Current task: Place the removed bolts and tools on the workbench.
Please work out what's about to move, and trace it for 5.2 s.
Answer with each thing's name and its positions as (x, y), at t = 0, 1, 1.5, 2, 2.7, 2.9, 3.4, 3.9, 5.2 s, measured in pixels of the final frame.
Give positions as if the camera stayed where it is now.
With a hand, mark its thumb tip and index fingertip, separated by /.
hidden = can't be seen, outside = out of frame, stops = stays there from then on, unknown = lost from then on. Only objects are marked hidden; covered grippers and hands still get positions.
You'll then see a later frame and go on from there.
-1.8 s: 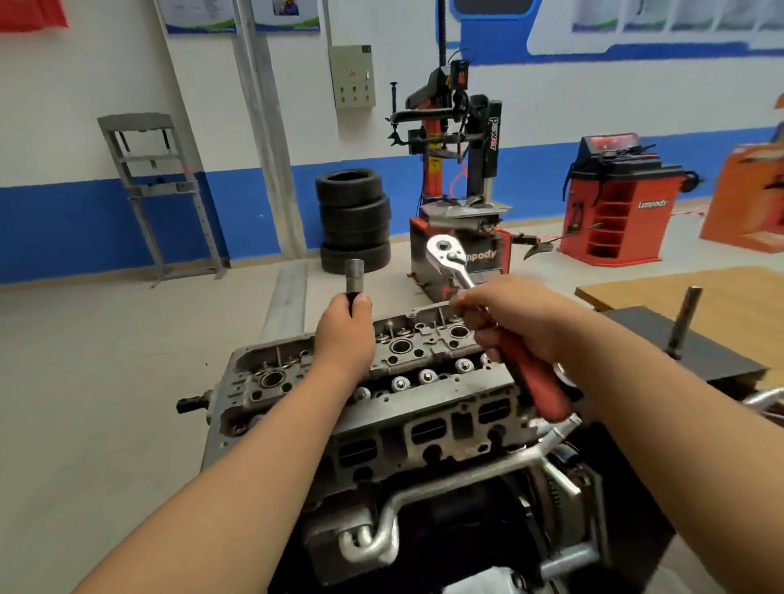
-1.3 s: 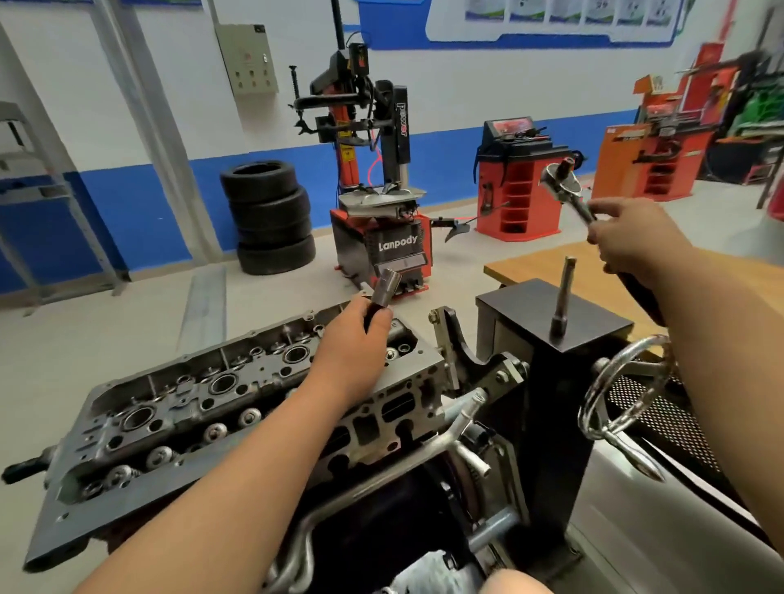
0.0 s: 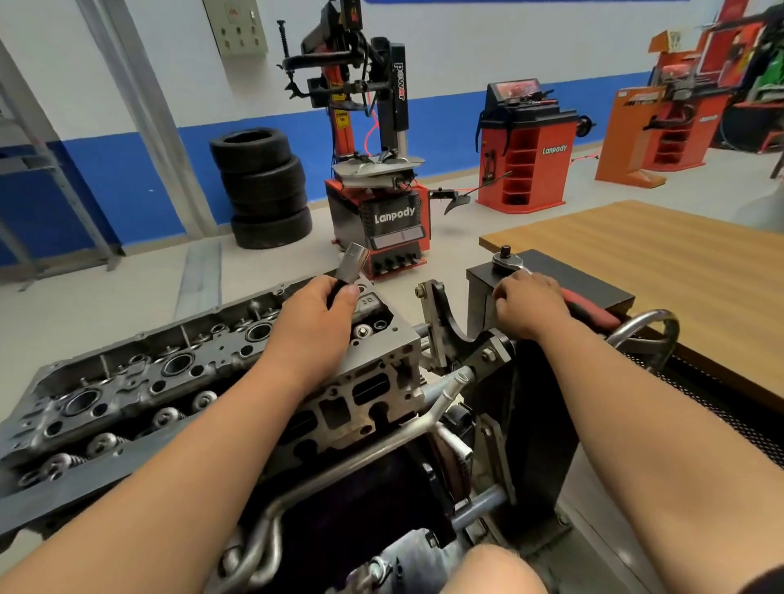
ratchet wrench with red handle: (566, 298) (455, 243) (185, 268) (40, 299) (40, 342) (11, 348) (65, 274) (19, 309) (279, 321)
chrome socket with long black bit: (347, 271) (281, 265) (120, 313) outside outside (1, 364) outside (12, 347) (16, 351)
left hand: (349, 278)/(354, 302) (296, 267)/(303, 282) (161, 297)/(130, 328) outside outside outside outside/(37, 326) (23, 316)/(36, 330) (31, 363)/(50, 365)
right hand: (502, 298)/(494, 293) (427, 201)/(421, 218) (85, 236)/(145, 279) outside/(14, 312) outside/(13, 349) outside/(14, 356) (111, 280)/(102, 269) (56, 307)/(41, 299) (175, 353)/(197, 324)

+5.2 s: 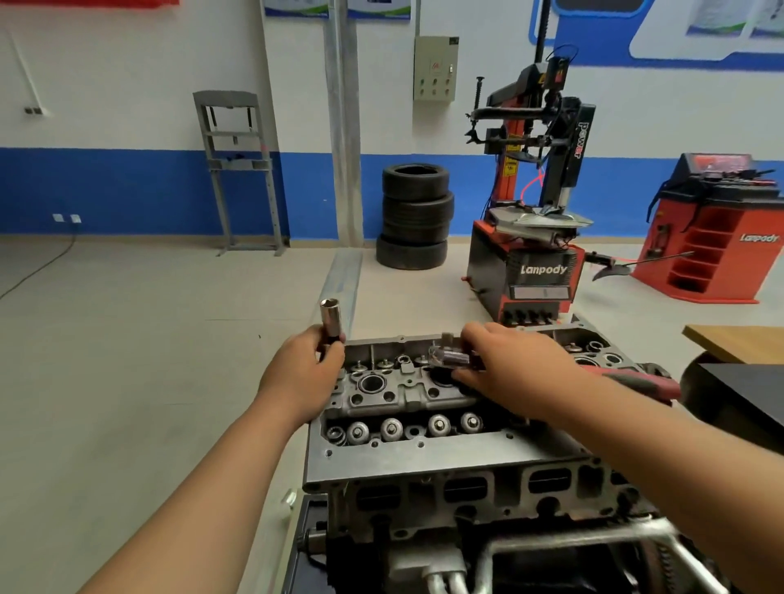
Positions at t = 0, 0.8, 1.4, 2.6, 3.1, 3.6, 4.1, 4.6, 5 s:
left hand: (337, 338)/(346, 343) (340, 343)/(346, 338) (345, 335)/(327, 347) (329, 338)/(345, 340) (337, 335)/(353, 339) (347, 337)/(332, 348) (339, 341)/(340, 339) (333, 340)/(349, 337) (343, 337)/(339, 338)
right hand: (446, 367)/(462, 346) (313, 320)/(334, 304) (310, 306)/(335, 308) (327, 291)/(309, 295) (337, 296)/(312, 295) (307, 306)/(332, 309) (320, 289)/(327, 293) (338, 297)/(309, 295) (303, 308)/(334, 309)

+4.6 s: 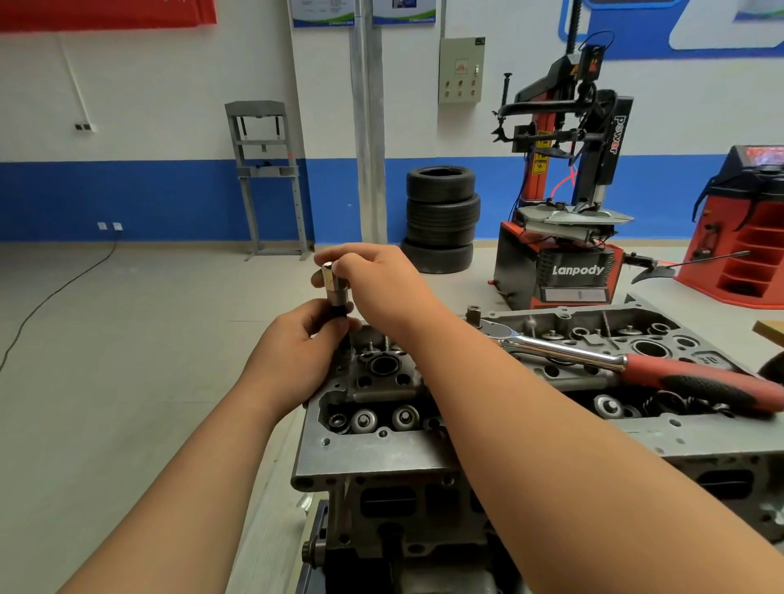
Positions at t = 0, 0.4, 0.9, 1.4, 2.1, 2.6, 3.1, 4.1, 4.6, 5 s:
left hand: (340, 316)/(357, 311) (350, 313)/(346, 314) (338, 312)/(352, 307) (342, 321)/(360, 317) (347, 316)/(357, 323) (338, 320)/(359, 321) (348, 316)/(347, 313) (351, 317)/(345, 316) (340, 328)/(365, 328) (320, 332)/(351, 325)
right hand: (343, 262)/(310, 258) (302, 271)/(338, 275) (331, 254)/(312, 255) (344, 257)/(322, 244) (341, 258)/(313, 250) (323, 267)/(311, 262) (332, 256)/(318, 255) (315, 265)/(326, 266) (339, 240)/(324, 231) (332, 237)/(324, 238)

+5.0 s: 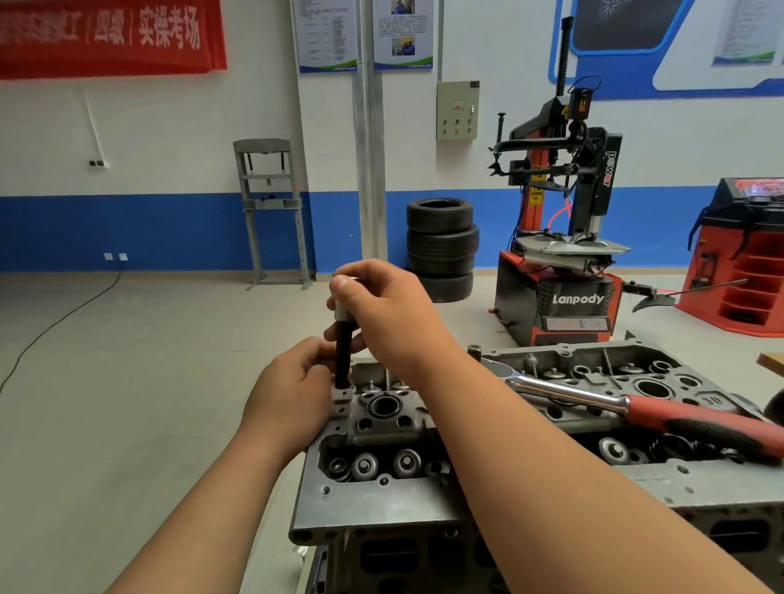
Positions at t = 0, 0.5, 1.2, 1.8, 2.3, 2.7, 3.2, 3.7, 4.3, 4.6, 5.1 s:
chrome socket with long black bit: (344, 331) (343, 401) (340, 403) (330, 404) stops
left hand: (321, 371)/(353, 364) (328, 372)/(346, 363) (317, 413)/(355, 411) (336, 419)/(359, 407) (334, 423)/(356, 405) (346, 427)/(355, 418) (356, 426)/(365, 408) (331, 431)/(355, 399) (325, 419)/(350, 401) (328, 415)/(359, 384) (338, 382)/(342, 361)
right hand: (334, 279)/(327, 280) (317, 374)/(311, 359) (323, 363)/(301, 352) (302, 373)/(289, 352) (314, 363)/(284, 367) (292, 374)/(306, 374) (317, 353)/(299, 357) (333, 362)/(294, 366) (316, 363)/(289, 355) (336, 349)/(297, 362) (352, 369)/(337, 379)

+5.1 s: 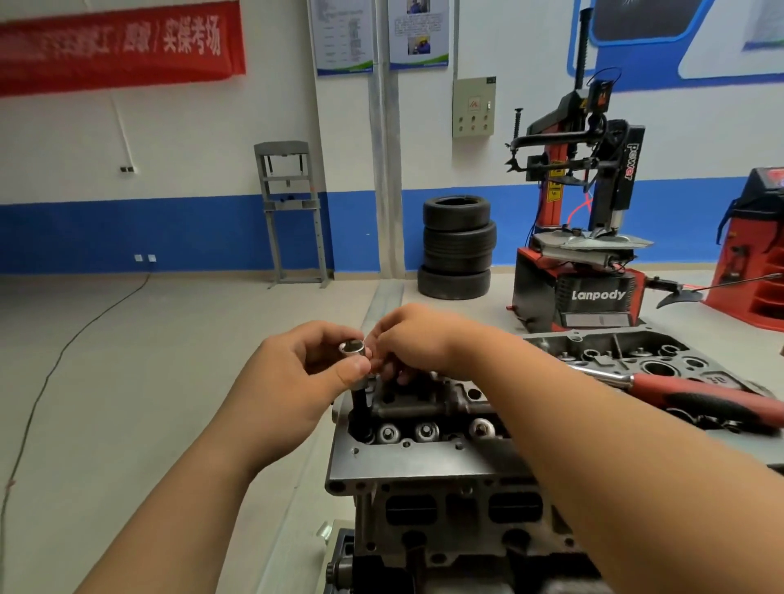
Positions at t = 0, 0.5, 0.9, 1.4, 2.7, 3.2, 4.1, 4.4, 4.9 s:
chrome socket with long black bit: (356, 380) (350, 364) (354, 375) (344, 367) (352, 376) stops
left hand: (364, 358)/(368, 339) (381, 334)/(390, 319) (348, 353)/(364, 325) (363, 357)/(372, 344) (356, 386)/(369, 375) (341, 384)/(376, 378) (353, 386)/(368, 369) (361, 385)/(366, 377) (351, 383)/(372, 374)
right hand: (375, 351)/(362, 359) (346, 395)/(349, 385) (351, 390)/(351, 390) (359, 362)/(355, 368) (333, 347)/(347, 356) (359, 332)/(328, 349) (342, 328)/(336, 335) (330, 353)/(345, 353) (345, 325)/(332, 315)

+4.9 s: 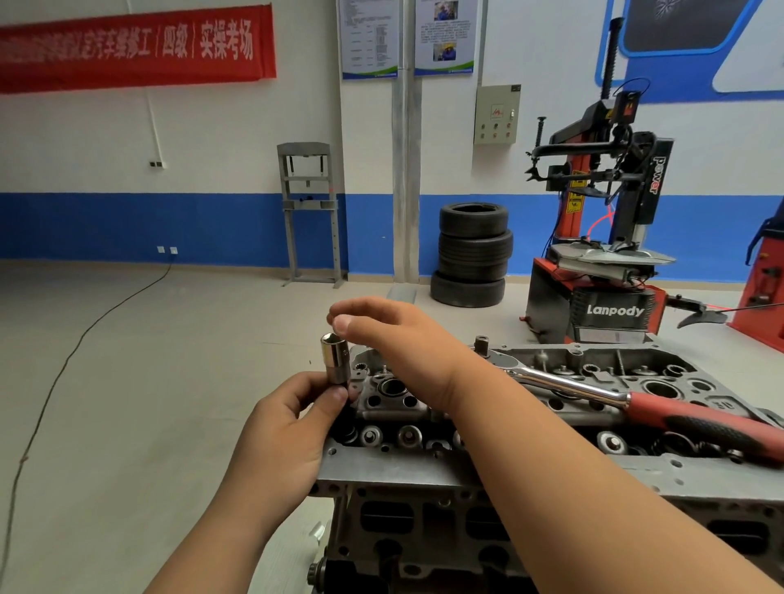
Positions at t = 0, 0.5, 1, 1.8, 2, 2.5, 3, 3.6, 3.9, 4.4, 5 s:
left hand: (336, 383)/(357, 374) (332, 383)/(364, 372) (347, 385)/(347, 380) (336, 379)/(363, 366) (339, 381)/(363, 369) (344, 378)/(367, 369) (363, 373)/(358, 373) (342, 382)/(358, 377) (351, 389)/(353, 381) (352, 379)/(363, 379) (322, 371)/(355, 367)
right hand: (332, 323)/(322, 312) (334, 336)/(316, 329) (319, 339)/(332, 344) (330, 332)/(317, 339) (340, 326)/(308, 338) (328, 328)/(307, 344) (321, 329)/(326, 344) (331, 298)/(331, 319) (284, 340)/(313, 335) (323, 344)/(298, 340) (317, 332)/(307, 333)

